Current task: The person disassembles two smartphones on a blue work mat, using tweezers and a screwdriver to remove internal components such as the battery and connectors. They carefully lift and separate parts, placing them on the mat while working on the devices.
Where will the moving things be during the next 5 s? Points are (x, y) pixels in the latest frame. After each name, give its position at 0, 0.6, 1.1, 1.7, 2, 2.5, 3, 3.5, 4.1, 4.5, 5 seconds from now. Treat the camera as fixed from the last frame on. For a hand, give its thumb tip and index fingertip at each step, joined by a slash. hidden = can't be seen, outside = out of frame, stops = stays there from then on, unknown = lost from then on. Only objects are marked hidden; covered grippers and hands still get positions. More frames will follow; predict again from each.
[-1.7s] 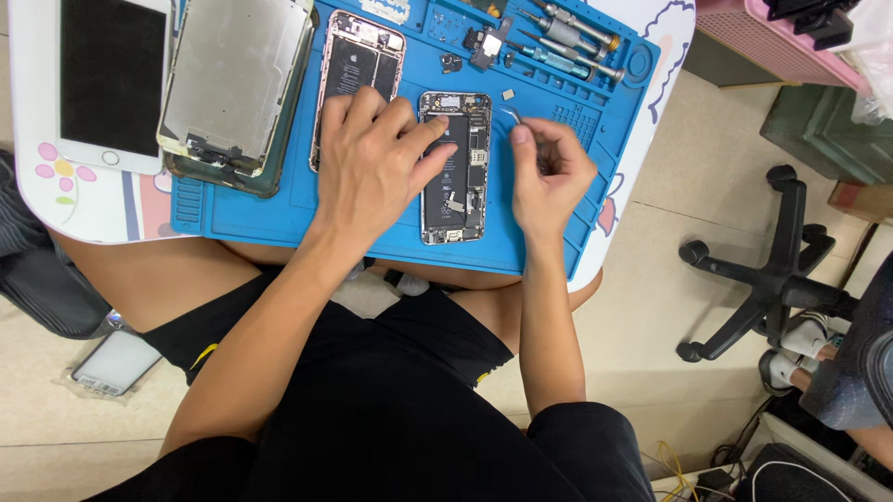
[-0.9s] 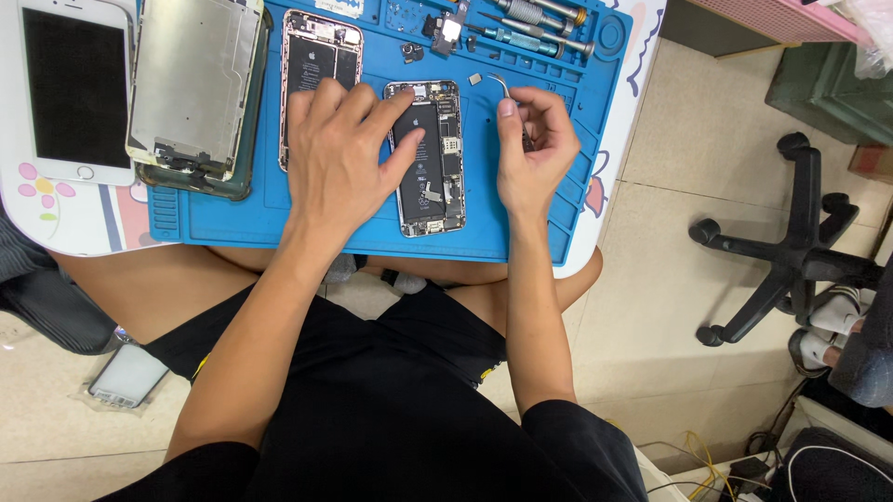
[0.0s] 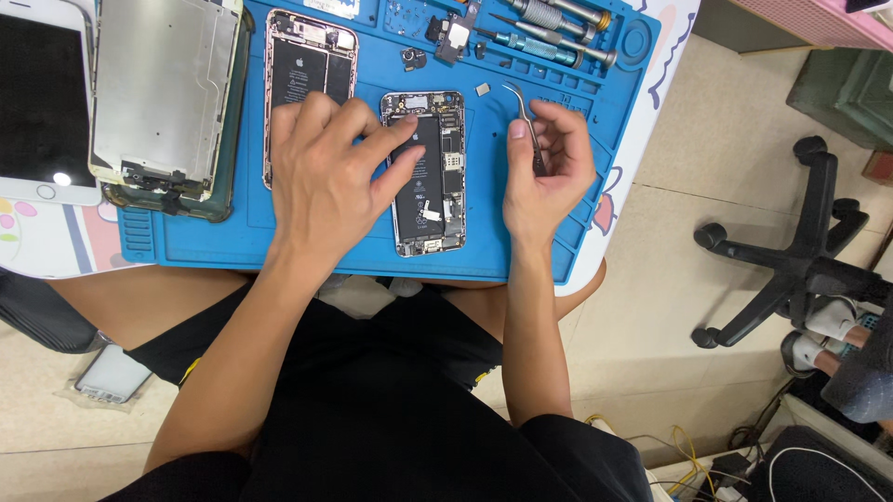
curved metal tweezers: (532, 134) (544, 118) (547, 143) (524, 110) (509, 114) (507, 107) (531, 94) (533, 85) (531, 79) (531, 79) (519, 101)
right hand: (522, 121)/(532, 107) (528, 129)/(533, 122) (542, 143)/(537, 117) (504, 107)/(503, 97) (489, 113)/(489, 105) (488, 109)/(482, 109) (506, 98)/(504, 88) (516, 86)/(510, 76) (511, 81)/(505, 73) (515, 79)/(508, 73) (497, 102)/(490, 96)

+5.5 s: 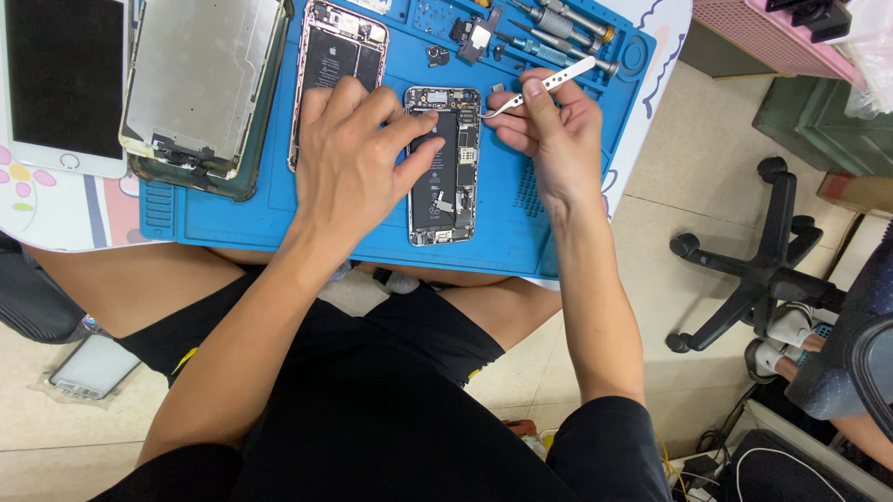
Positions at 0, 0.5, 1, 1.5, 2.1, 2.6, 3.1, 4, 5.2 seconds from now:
curved metal tweezers: (541, 86) (542, 83) (535, 80) (539, 82) (536, 102) (511, 95) (542, 87) stops
left hand: (444, 136)/(435, 118) (443, 141)/(438, 104) (476, 177)/(467, 101) (468, 189)/(463, 96) (470, 185)/(465, 98) (470, 186)/(455, 112) (469, 191)/(464, 99) stops
right hand: (528, 82)/(520, 77) (527, 80)/(518, 76) (520, 77)/(512, 71) (522, 79)/(515, 74) (520, 103)/(511, 97) (499, 102)/(490, 103) (527, 84)/(517, 78) (518, 83)/(509, 75) (526, 84)/(514, 77)

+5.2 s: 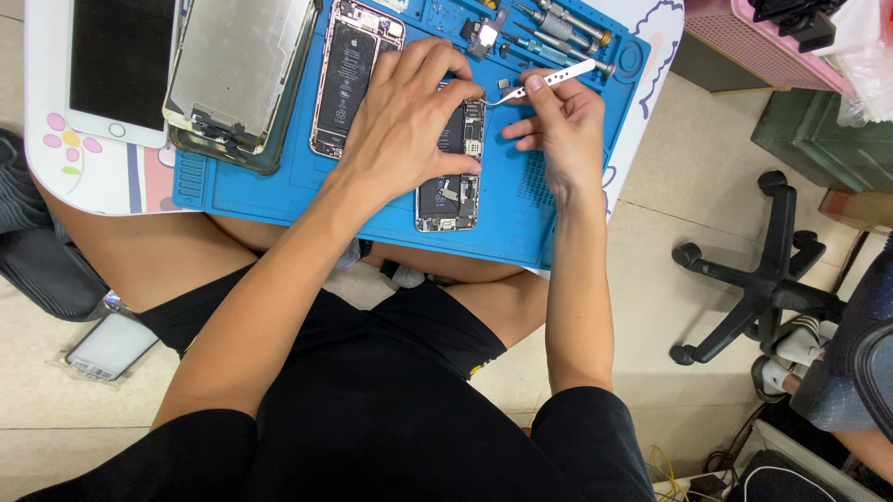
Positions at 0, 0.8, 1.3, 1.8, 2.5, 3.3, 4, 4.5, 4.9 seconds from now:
curved metal tweezers: (543, 82) (546, 84) (543, 91) (528, 81) (542, 89) (543, 80) (545, 115) (543, 81) (543, 90)
right hand: (531, 80)/(520, 75) (532, 80)/(520, 82) (525, 93)/(517, 97) (512, 84)/(507, 91) (529, 87)/(518, 92) (522, 83)/(514, 85) (522, 117)/(520, 111) (512, 97)/(527, 98) (523, 105)/(522, 98)

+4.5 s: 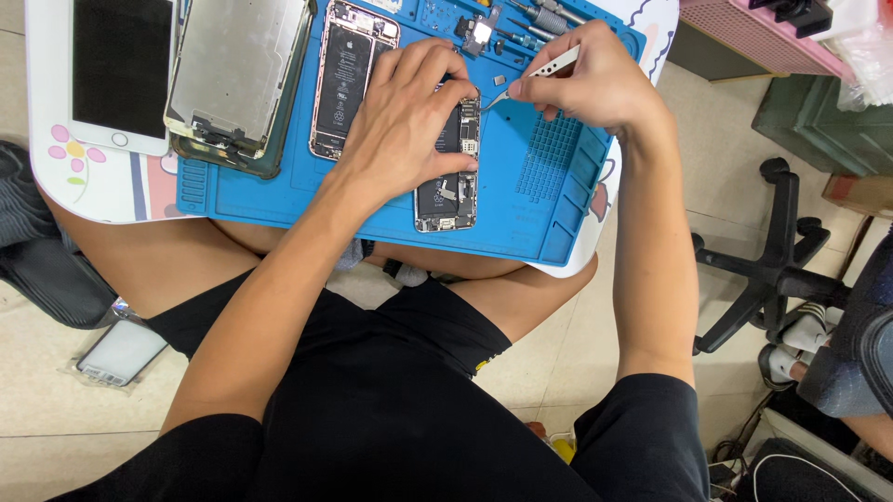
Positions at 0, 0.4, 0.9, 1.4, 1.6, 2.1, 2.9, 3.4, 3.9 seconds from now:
curved metal tweezers: (536, 75) (536, 84) (530, 102) (529, 109) (528, 114) stops
left hand: (474, 173)/(469, 94) (474, 173)/(468, 93) (473, 173)/(468, 93) (473, 173)/(468, 93) (473, 173)/(466, 94) (472, 175)/(468, 78) (448, 140)/(422, 88) (450, 138)/(430, 111) (453, 143)/(428, 110)
right hand: (505, 92)/(521, 93) (517, 100)/(516, 93) (511, 107)/(509, 100) (509, 112)/(505, 111) (507, 114)/(504, 112) (508, 115)/(504, 112) (512, 116)/(510, 112) stops

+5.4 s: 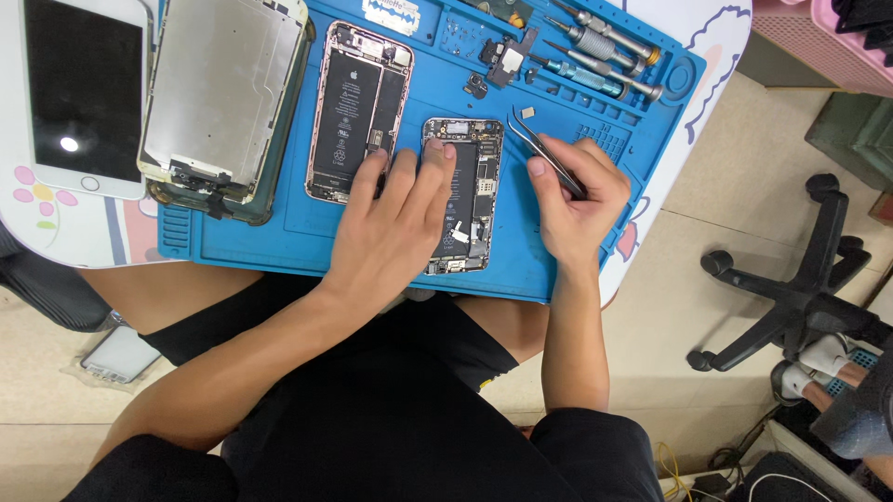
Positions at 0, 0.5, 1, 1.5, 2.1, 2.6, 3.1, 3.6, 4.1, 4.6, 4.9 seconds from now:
curved metal tweezers: (546, 156) (542, 150) (546, 147) (575, 144) (573, 198) (552, 239) stops
light blue precision screwdriver: (579, 75) (579, 75) (579, 75) (579, 75) (579, 75) (579, 75) (579, 75) (583, 77) (583, 81) (683, 92) (588, 100)
left hand: (436, 181)/(448, 151) (436, 191)/(452, 149) (427, 188)/(451, 143) (425, 180)/(452, 145) (430, 182)/(452, 148) (434, 185)/(452, 147) (430, 186)/(476, 171) (427, 186)/(471, 175) (449, 196)/(469, 183) (443, 189)/(429, 135) (437, 190)/(444, 133)
right hand: (533, 156)/(539, 138) (529, 156)/(535, 138) (540, 156)/(547, 132) (572, 147)/(584, 129) (569, 182)/(575, 179) (634, 105)/(629, 92) (604, 104)/(618, 97) (606, 105)/(624, 78) (616, 106)/(625, 92) (728, 118)/(755, 90) (644, 99)/(677, 58)

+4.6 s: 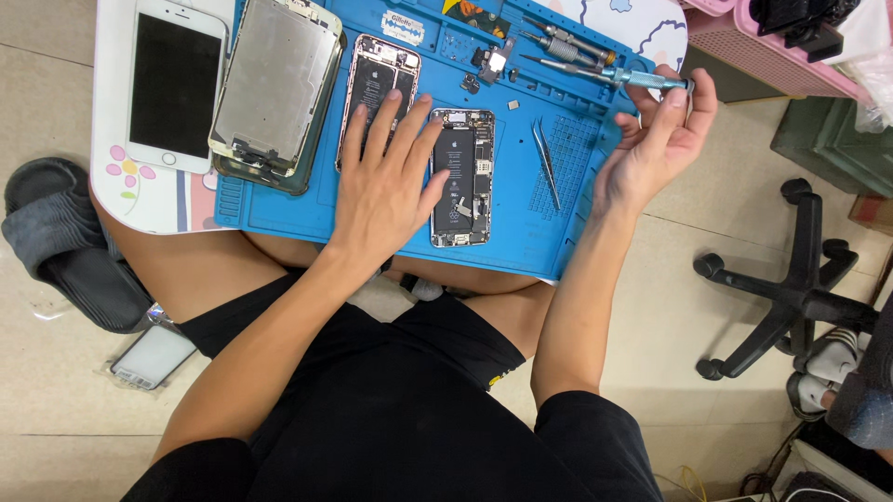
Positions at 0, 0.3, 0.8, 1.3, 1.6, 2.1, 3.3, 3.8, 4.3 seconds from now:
light blue precision screwdriver: (638, 79) (561, 79) (470, 104) (463, 103) (460, 103) (466, 98) (472, 98) stops
right hand: (676, 96)/(694, 74) (603, 73)/(623, 42) (500, 106)/(498, 87) (501, 105)/(498, 86) (496, 106)/(492, 87) (474, 98)/(482, 77) (468, 100)/(478, 80) (465, 106)/(480, 91) (467, 95)/(485, 83)

